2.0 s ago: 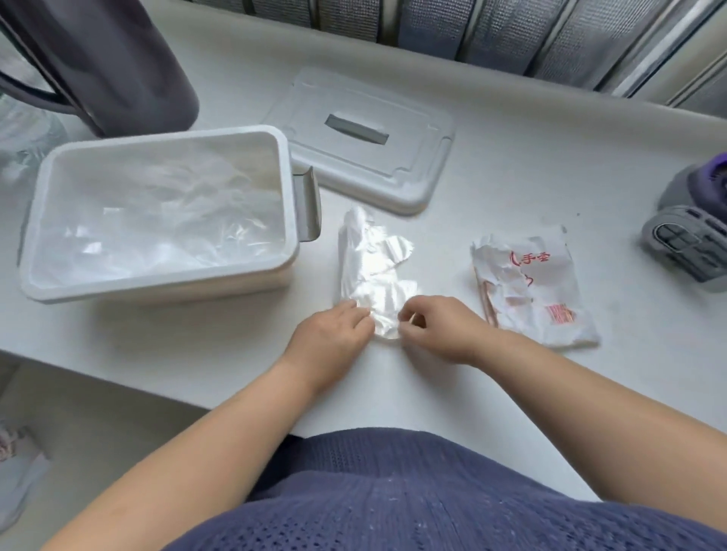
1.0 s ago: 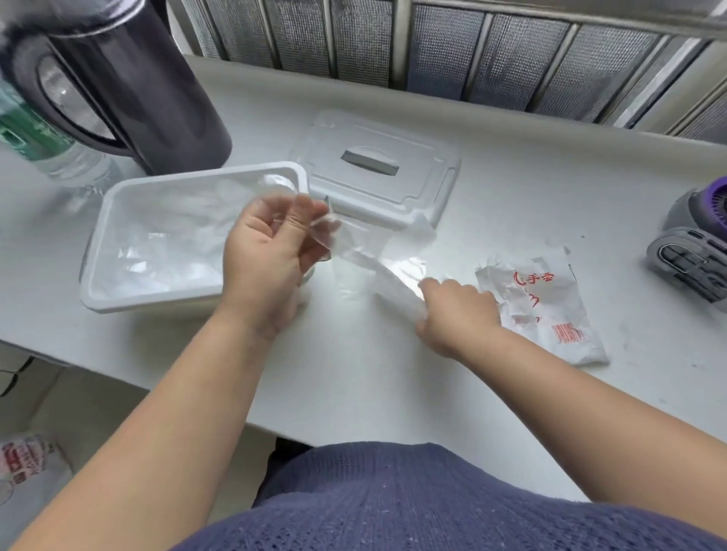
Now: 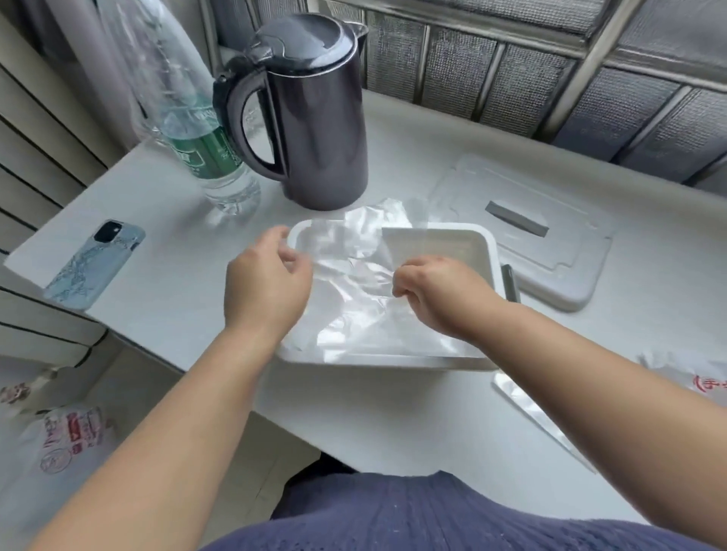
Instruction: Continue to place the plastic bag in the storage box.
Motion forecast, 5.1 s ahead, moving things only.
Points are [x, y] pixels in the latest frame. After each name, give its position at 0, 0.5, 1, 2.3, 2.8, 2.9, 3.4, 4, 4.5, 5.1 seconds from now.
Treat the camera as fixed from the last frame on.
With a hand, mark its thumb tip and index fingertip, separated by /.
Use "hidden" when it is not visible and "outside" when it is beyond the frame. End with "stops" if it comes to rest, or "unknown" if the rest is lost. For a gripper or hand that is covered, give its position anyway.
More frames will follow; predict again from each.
clear plastic glove: [352, 278] [380, 324] [393, 325] hidden hidden hidden hidden hidden hidden hidden
clear plastic glove: hidden hidden hidden [572, 379] [609, 382] [620, 385] [545, 312] [388, 270] [389, 315] [379, 313]
left hand: [295, 250]/[287, 216] [369, 339]/[365, 322] [380, 301]/[377, 286] [529, 417]/[530, 425] [600, 383]/[606, 389] [621, 362]/[622, 367] [481, 235]/[496, 249] [382, 269]/[324, 203] [397, 286]/[390, 245] [341, 261]/[350, 247]
right hand: [407, 279]/[390, 286] [404, 315]/[409, 318] [411, 291]/[406, 268] [607, 427]/[583, 406] [569, 440]/[567, 371] [563, 421]/[571, 381] [569, 382]/[570, 295] [420, 277]/[401, 287] [414, 301]/[399, 305] [437, 305]/[406, 288]

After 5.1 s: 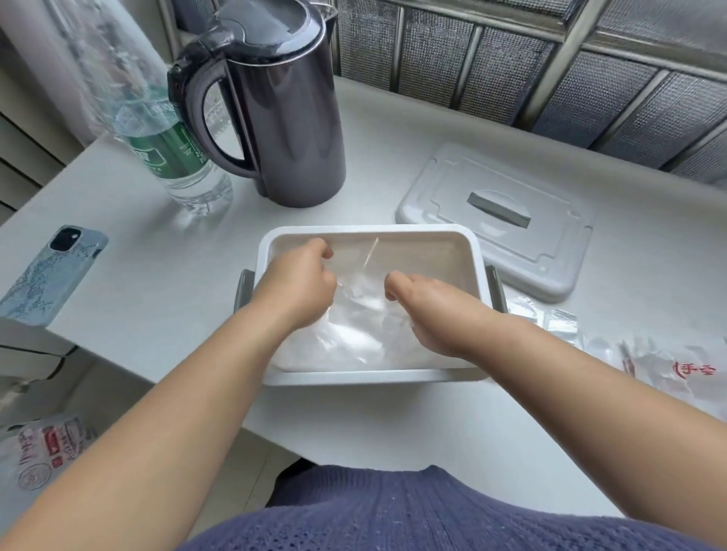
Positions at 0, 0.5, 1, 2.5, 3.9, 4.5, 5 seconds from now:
clear plastic glove: hidden hidden hidden [594, 365] [623, 325] [374, 248] [319, 251]
left hand: [319, 263]/[328, 247] [356, 299]/[362, 295] [356, 311]/[364, 308] [570, 441]/[536, 399] [501, 254]/[519, 257] [324, 258]/[329, 254] [291, 249]/[288, 232]
right hand: [421, 305]/[388, 289] [432, 312]/[403, 300] [388, 292]/[370, 288] [601, 405]/[573, 382] [599, 401]/[587, 337] [395, 273]/[384, 254] [403, 244]/[378, 214]

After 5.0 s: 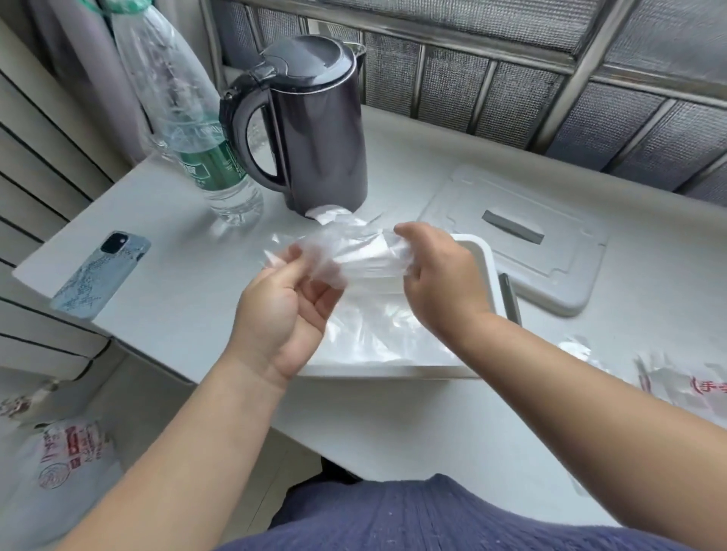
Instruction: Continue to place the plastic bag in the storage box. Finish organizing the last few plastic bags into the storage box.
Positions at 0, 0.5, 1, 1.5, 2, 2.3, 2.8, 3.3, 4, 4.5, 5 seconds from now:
clear plastic glove: [346, 248] [364, 271] [368, 304] [382, 326] [385, 331] [385, 324] [383, 331] [404, 334] hidden hidden hidden
clear plastic glove: hidden hidden hidden hidden hidden hidden hidden hidden [576, 396] [599, 396] [596, 402]
left hand: [320, 249]/[319, 233] [339, 263]/[331, 246] [325, 284]/[297, 234] [348, 319]/[362, 311] [354, 350]/[343, 336] [363, 316]/[364, 303] [370, 345]/[357, 306] [560, 367]/[572, 349] [559, 415]/[555, 416] [599, 401]/[587, 414] [586, 378]/[578, 396]
right hand: [421, 249]/[399, 222] [421, 258]/[410, 245] [438, 313]/[424, 316] [437, 319]/[398, 307] [434, 323]/[429, 334] [405, 310]/[419, 328] [397, 341]/[400, 283] [590, 360]/[570, 342] [622, 428]/[602, 409] [591, 430]/[586, 385] [616, 411]/[608, 417]

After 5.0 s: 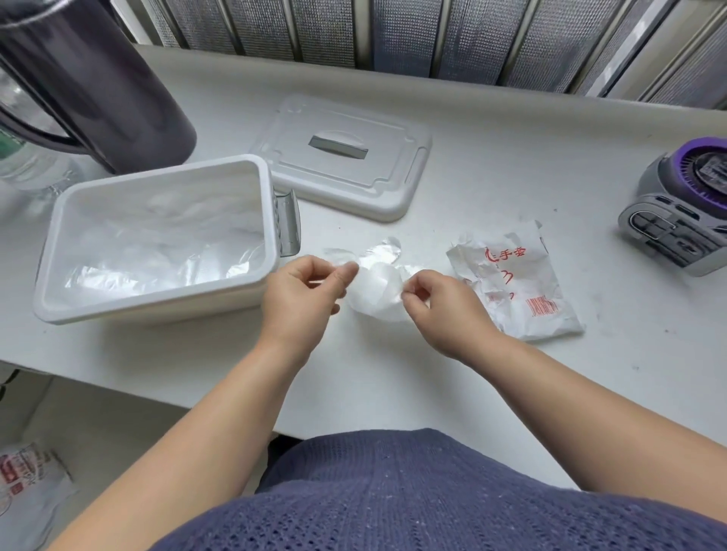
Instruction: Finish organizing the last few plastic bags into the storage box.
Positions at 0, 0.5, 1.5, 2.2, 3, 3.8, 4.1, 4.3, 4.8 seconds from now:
clear plastic glove: [375, 284] [269, 201] [81, 209] [129, 244] [48, 208] [160, 261] [191, 273] [175, 265] [136, 251]
left hand: [353, 263]/[341, 280] [195, 142]/[189, 149] [141, 233]/[145, 225] [139, 203]/[57, 120] [86, 186]/[83, 180] [175, 294]/[202, 265] [172, 301]/[206, 254] [170, 269]/[192, 242] [310, 278]/[329, 272]
right hand: [404, 290]/[399, 298] [383, 244]/[367, 200] [106, 155]/[110, 159] [189, 235]/[189, 219] [113, 164]/[147, 191] [207, 227]/[200, 204] [228, 290]/[233, 238] [213, 277]/[218, 223] [366, 234]/[362, 225]

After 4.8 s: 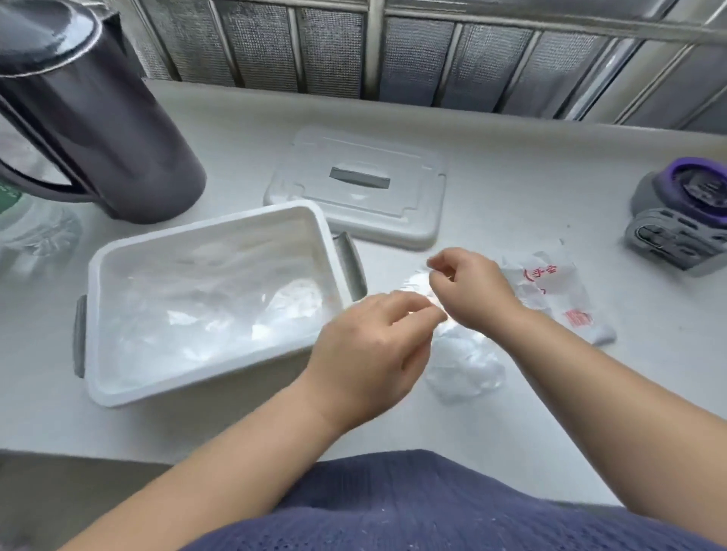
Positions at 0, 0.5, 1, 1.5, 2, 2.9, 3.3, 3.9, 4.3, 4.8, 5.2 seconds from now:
clear plastic glove: hidden [462, 320] [481, 310] [462, 247] [330, 251] [244, 312] [256, 322] [281, 305] hidden hidden hidden
thin stack of clear plastic gloves: [457, 347] [457, 347] [457, 347] [457, 347] [457, 347] [457, 347] [457, 347] [457, 347] [457, 347] [457, 347] [468, 303]
left hand: [420, 328]/[433, 319] [431, 365]/[437, 371] [458, 317]/[463, 324] [399, 227]/[405, 227] [197, 249]/[237, 223] [232, 323]/[247, 293] [233, 344]/[233, 291] [248, 237]/[261, 217] [498, 391]/[484, 352] [450, 329]/[448, 338] [446, 316]/[455, 321]
right hand: [437, 272]/[425, 261] [490, 350]/[478, 342] [465, 357]/[453, 310] [475, 322]/[458, 270] [357, 259]/[359, 222] [281, 255]/[278, 226] [287, 326]/[279, 276] [346, 228]/[342, 214] [512, 347]/[495, 335] [491, 324]/[480, 318] [460, 314]/[464, 320]

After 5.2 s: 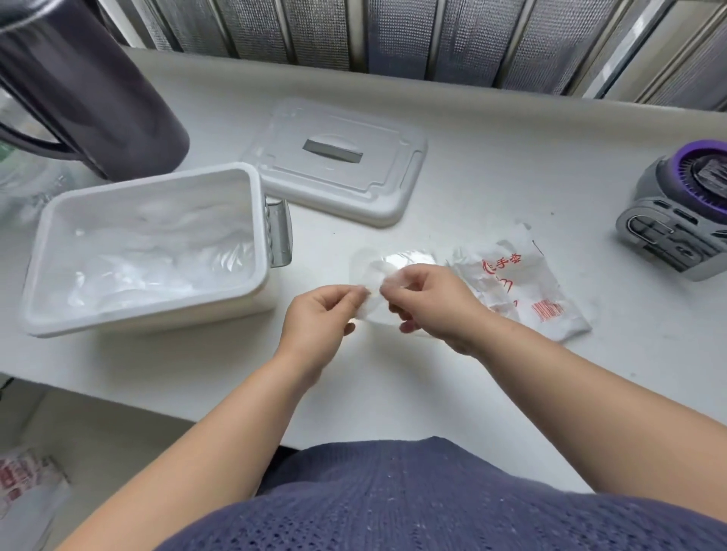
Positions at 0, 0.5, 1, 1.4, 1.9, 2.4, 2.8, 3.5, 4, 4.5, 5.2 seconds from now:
clear plastic glove: [384, 286] [360, 283] [260, 225] [148, 247] [89, 230] [105, 215] [171, 266] [156, 270] stops
thin stack of clear plastic gloves: [398, 278] [380, 310] [369, 335] [369, 335] [369, 335] [369, 335] [369, 335] [369, 335] [369, 335] [372, 326] [368, 302]
left hand: [365, 288]/[371, 293] [374, 281]/[353, 292] [174, 184]/[202, 185] [87, 187]/[92, 177] [96, 222]/[105, 239] outside [168, 299]/[183, 268] [151, 231]/[161, 216] [369, 338]/[374, 306] [355, 322]/[356, 318] [352, 273]/[354, 280]
right hand: [379, 287]/[381, 293] [346, 306]/[349, 259] [414, 260]/[397, 215] [196, 202]/[189, 193] [58, 156]/[91, 187] [180, 214]/[169, 219] [214, 224]/[216, 209] [189, 235]/[190, 200] [396, 309]/[393, 297] [369, 323]/[380, 305] [373, 293]/[361, 307]

